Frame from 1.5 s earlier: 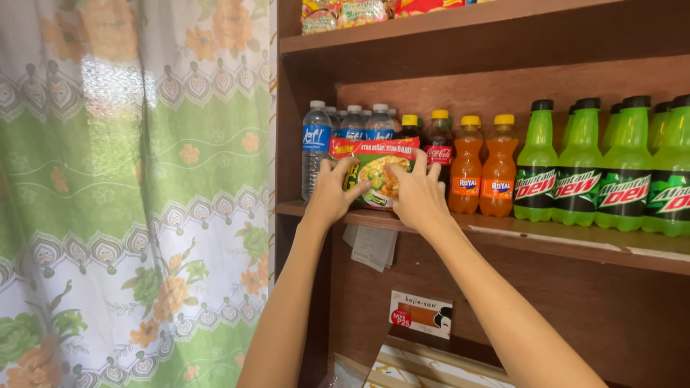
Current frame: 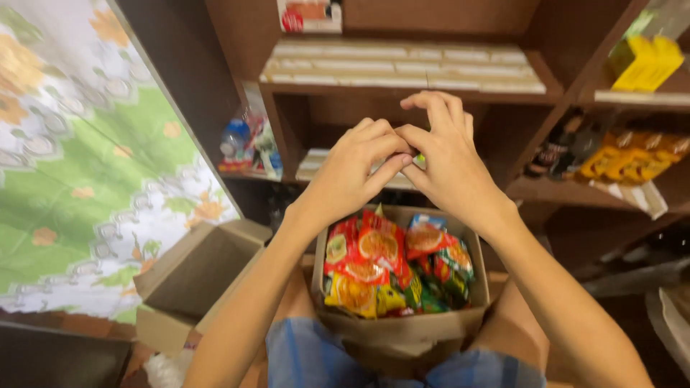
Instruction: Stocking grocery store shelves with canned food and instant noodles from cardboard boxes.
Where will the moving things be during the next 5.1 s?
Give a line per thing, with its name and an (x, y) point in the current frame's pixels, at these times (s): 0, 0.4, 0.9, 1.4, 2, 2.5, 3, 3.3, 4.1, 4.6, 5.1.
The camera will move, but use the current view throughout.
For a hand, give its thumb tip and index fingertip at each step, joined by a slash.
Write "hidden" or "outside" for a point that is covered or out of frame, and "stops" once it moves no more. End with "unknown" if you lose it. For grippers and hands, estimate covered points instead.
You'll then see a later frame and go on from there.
green Xtra Big noodle packet: (424, 287) (430, 282) (434, 280) (431, 277) (438, 273) (417, 308) (432, 301) (421, 297) (415, 314) (424, 304) (430, 304)
red Pancit Canton noodle packet: (378, 241) (378, 241) (389, 237) (388, 238) (385, 227) stops
left hand: (406, 164)/(403, 158) (415, 265)/(414, 261) (406, 281)/(404, 252) (400, 287)/(401, 259) (446, 303)/(426, 261) (388, 289)/(404, 292) (413, 290)/(405, 277) (404, 281)/(394, 260) (398, 273)/(399, 272) (384, 273)/(386, 280) (409, 294)/(407, 278)
right hand: (403, 165)/(401, 148) (414, 271)/(411, 254) (407, 296)/(422, 288) (441, 284)/(441, 285) (440, 290)/(434, 284) (461, 285)/(472, 259) (456, 297)/(455, 270) (437, 306)/(435, 273) (430, 305)/(436, 286) (442, 291)/(442, 284) (447, 314)/(444, 291)

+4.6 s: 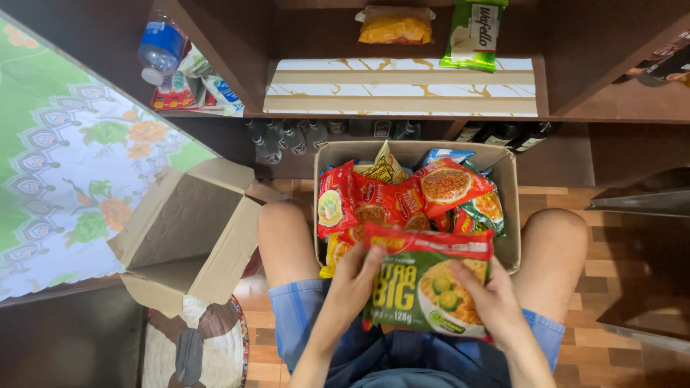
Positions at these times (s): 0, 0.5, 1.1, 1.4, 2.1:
left hand: (374, 250)/(377, 253) (408, 293)/(406, 258) (388, 266)/(379, 261) (367, 247)/(378, 256) (371, 253)/(379, 249)
right hand: (453, 270)/(452, 252) (458, 300)/(454, 260) (434, 285)/(432, 267) (442, 280)/(440, 261) (487, 251)/(471, 253)

